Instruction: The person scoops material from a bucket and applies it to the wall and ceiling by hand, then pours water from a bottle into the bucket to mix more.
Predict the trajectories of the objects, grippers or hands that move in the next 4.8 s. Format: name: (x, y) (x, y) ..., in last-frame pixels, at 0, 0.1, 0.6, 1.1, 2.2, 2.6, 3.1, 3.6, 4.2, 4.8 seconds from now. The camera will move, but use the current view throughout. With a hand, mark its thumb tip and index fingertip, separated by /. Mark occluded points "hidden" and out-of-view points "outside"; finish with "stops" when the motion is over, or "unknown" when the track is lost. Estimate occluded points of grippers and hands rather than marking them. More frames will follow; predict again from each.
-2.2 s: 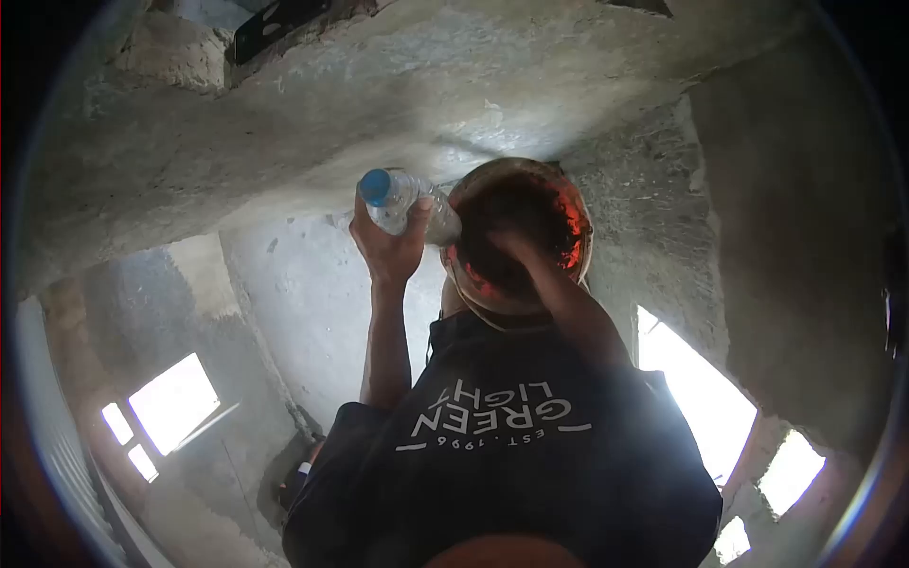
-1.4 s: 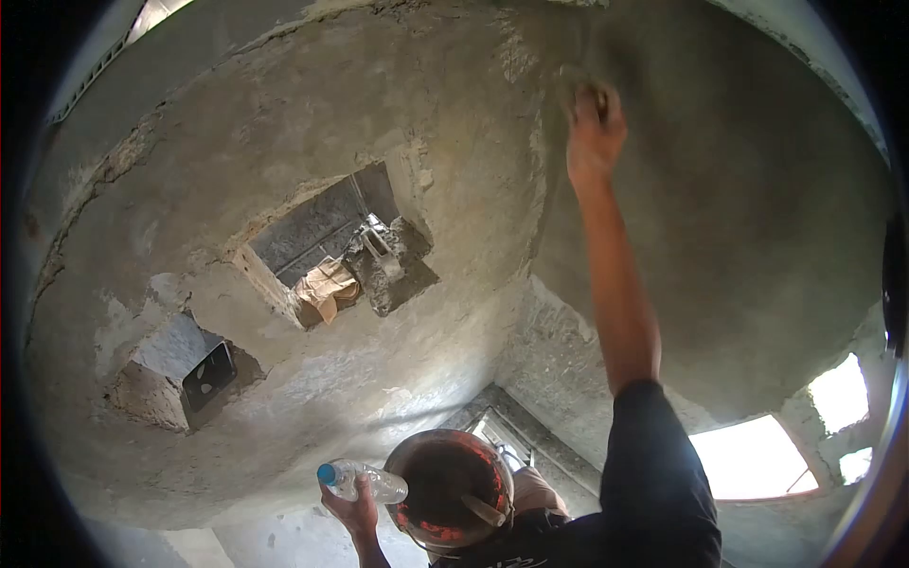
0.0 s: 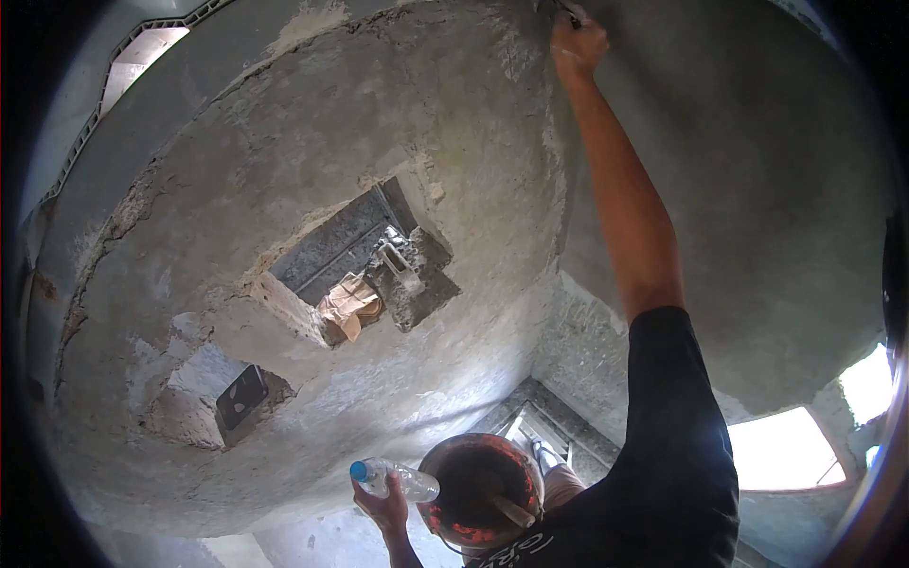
small cement-covered sponge: (568, 13) (564, 11) (536, 17) (575, 8) (526, 18) (552, 21) (566, 29) (514, 26) (529, 28) (513, 41)
right hand: (558, 21)/(560, 25) (563, 11)/(564, 27) (527, 18)/(526, 9) (575, 22)/(578, 17) (512, 31)/(541, 15) (541, 26)/(568, 17) (544, 30)/(570, 16) (501, 38)/(529, 13) (520, 47)/(549, 20) (503, 56)/(529, 28)

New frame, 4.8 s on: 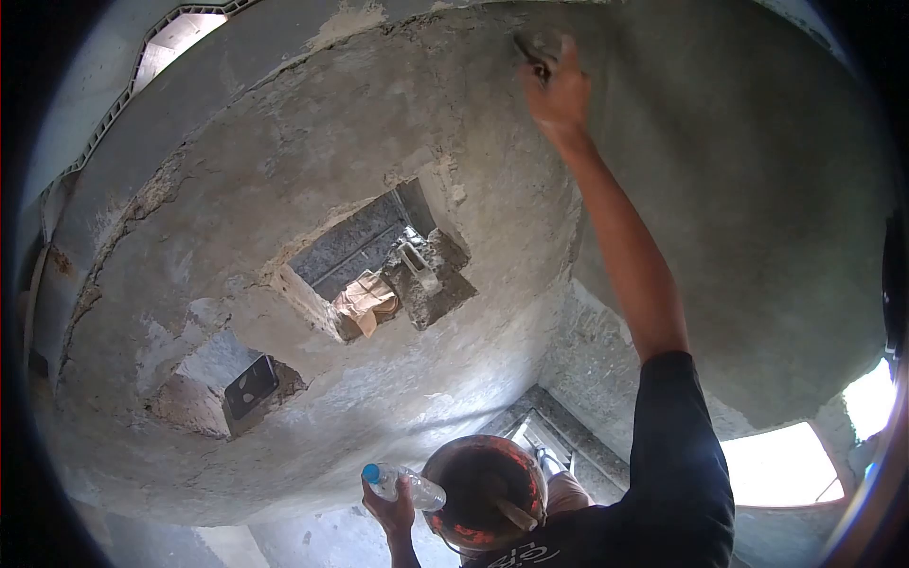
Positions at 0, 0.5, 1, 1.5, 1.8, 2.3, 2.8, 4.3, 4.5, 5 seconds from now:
small cement-covered sponge: (538, 51) (575, 40) (558, 37) (566, 31) (564, 69) hidden hidden (565, 53) (574, 64) (569, 80)
right hand: (529, 65)/(554, 39) (565, 51)/(593, 36) (546, 55)/(568, 29) (560, 43)/(582, 13) (557, 86)/(578, 48) (562, 87)/(578, 62) (548, 83)/(565, 53) (555, 66)/(575, 43) (562, 71)/(584, 49) (560, 96)/(580, 71)

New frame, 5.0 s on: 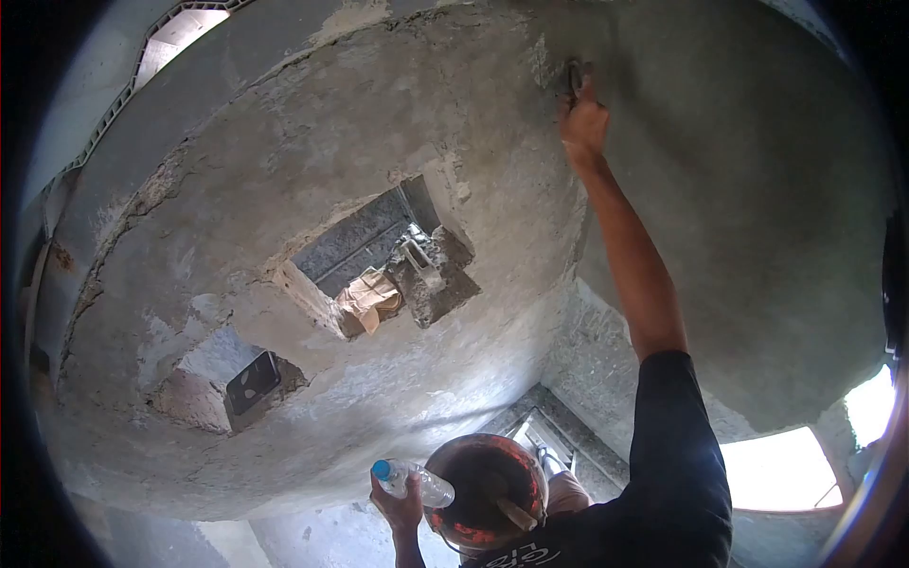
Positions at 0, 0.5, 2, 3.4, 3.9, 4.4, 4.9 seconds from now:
clear plastic bottle with blue cap: (412, 483) (411, 485) (418, 477) (426, 472) (430, 465) stops
small cement-covered sponge: (575, 78) (556, 83) (609, 85) (588, 24) (605, 36) (590, 29) (563, 22)
left hand: (414, 472)/(393, 464) (411, 475)/(390, 466) (423, 470)/(404, 459) (433, 461)/(409, 456) (430, 453)/(407, 446) (435, 453)/(407, 446) (438, 453)/(413, 446)
right hand: (567, 94)/(587, 69) (552, 92)/(567, 65) (598, 91)/(602, 80) (593, 47)/(597, 46) (594, 33)/(591, 34) (580, 20)/(585, 20) (559, 29)/(560, 16)

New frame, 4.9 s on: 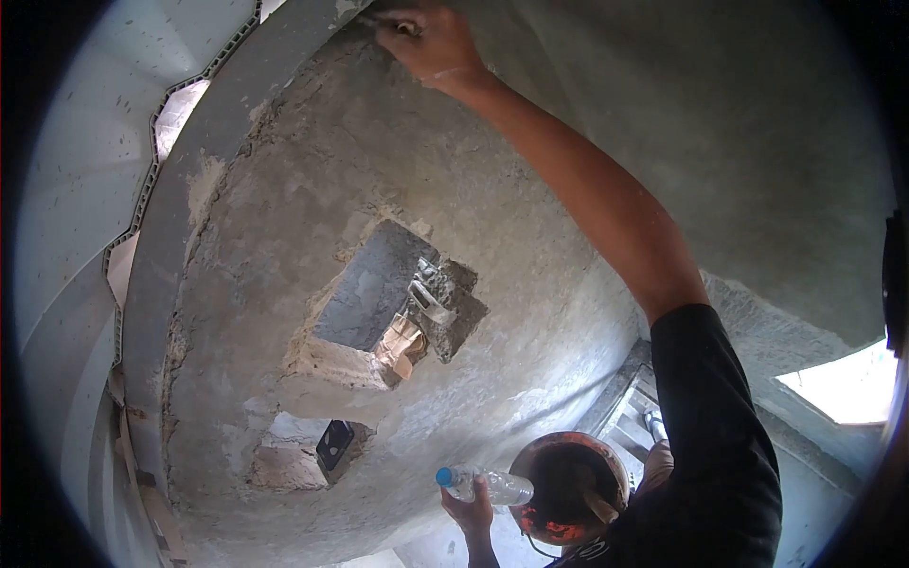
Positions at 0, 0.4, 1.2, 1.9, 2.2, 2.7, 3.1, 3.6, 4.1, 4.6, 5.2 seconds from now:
clear plastic bottle with blue cap: (484, 486) (483, 487) (490, 485) (494, 483) (494, 481) (496, 480) (500, 476) stops
small cement-covered sponge: (389, 21) hidden hidden hidden outside outside outside outside outside (453, 2) (529, 190)
right hand: (388, 32)/(384, 17) outside outside outside outside outside outside outside outside outside (414, 75)/(399, 50)

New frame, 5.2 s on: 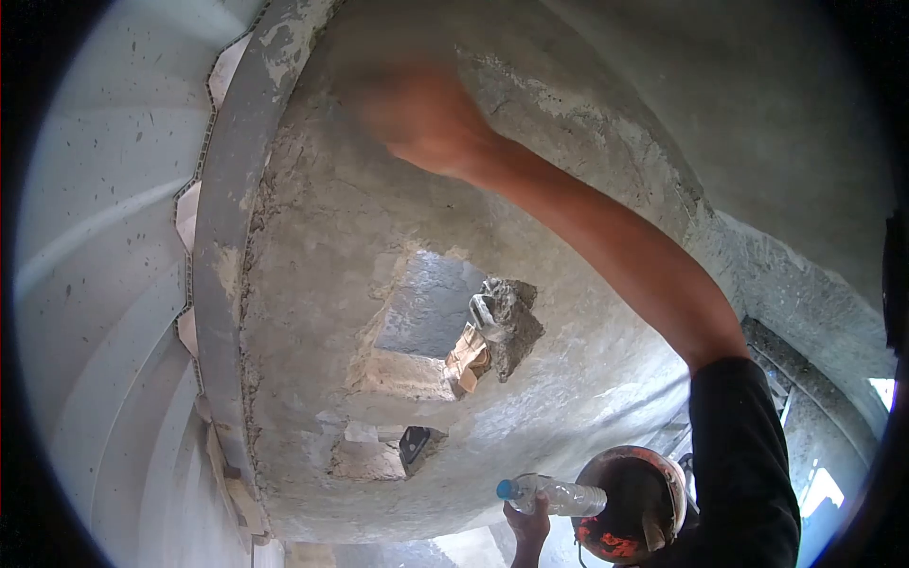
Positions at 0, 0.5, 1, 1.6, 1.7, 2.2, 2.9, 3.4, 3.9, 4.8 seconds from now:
clear plastic bottle with blue cap: (551, 496) (540, 501) (498, 511) (485, 527) (485, 526) (491, 526) (508, 524) (509, 512) (516, 506) (522, 500)
small cement-covered sponge: (546, 216) (615, 381) (618, 491) hidden hidden hidden (587, 497) (452, 35) outside hidden
left hand: (543, 492)/(529, 483) (531, 498)/(517, 485) (499, 510)/(494, 495) (485, 524)/(481, 516) (486, 524)/(480, 516) (494, 524)/(485, 515) (505, 524)/(494, 521) (501, 506)/(481, 501) (503, 499)/(483, 492) (510, 492)/(502, 490)
right hand: (377, 114)/(349, 95) (621, 382)/(614, 370) (617, 494)/(624, 486) (630, 508)/(634, 502) (630, 508)/(636, 502) (636, 512)/(641, 505) (587, 491)/(584, 491) (419, 31)/(432, 22) outside outside

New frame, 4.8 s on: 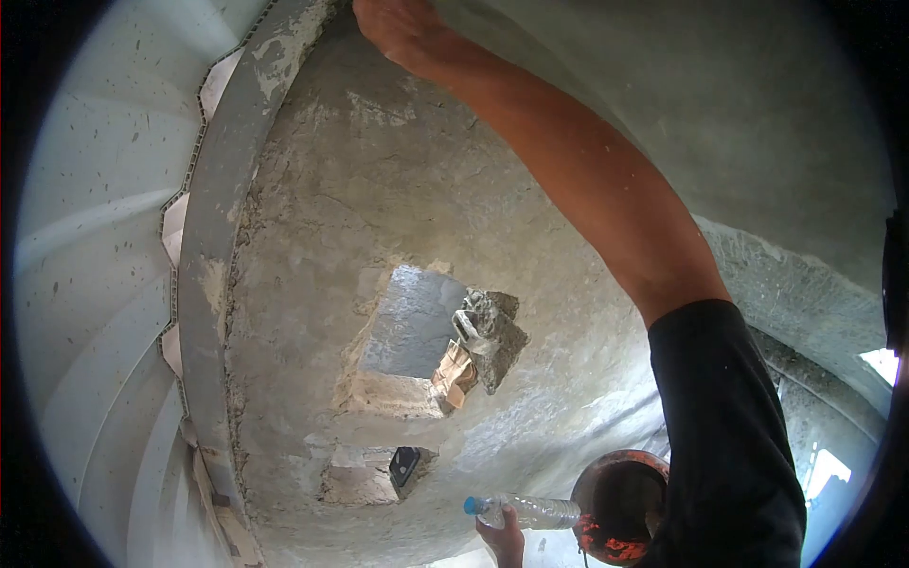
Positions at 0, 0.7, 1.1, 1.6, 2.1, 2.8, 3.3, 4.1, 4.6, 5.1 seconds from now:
small cement-covered sponge: hidden outside outside (360, 25) hidden hidden outside (369, 1) (370, 37) (346, 35)
right hand: (364, 9)/(372, 10) (377, 2)/outside (375, 7)/outside (361, 29)/(355, 23) outside outside (381, 2)/outside (368, 19)/(370, 3) (358, 72)/(342, 58) (347, 42)/(352, 31)

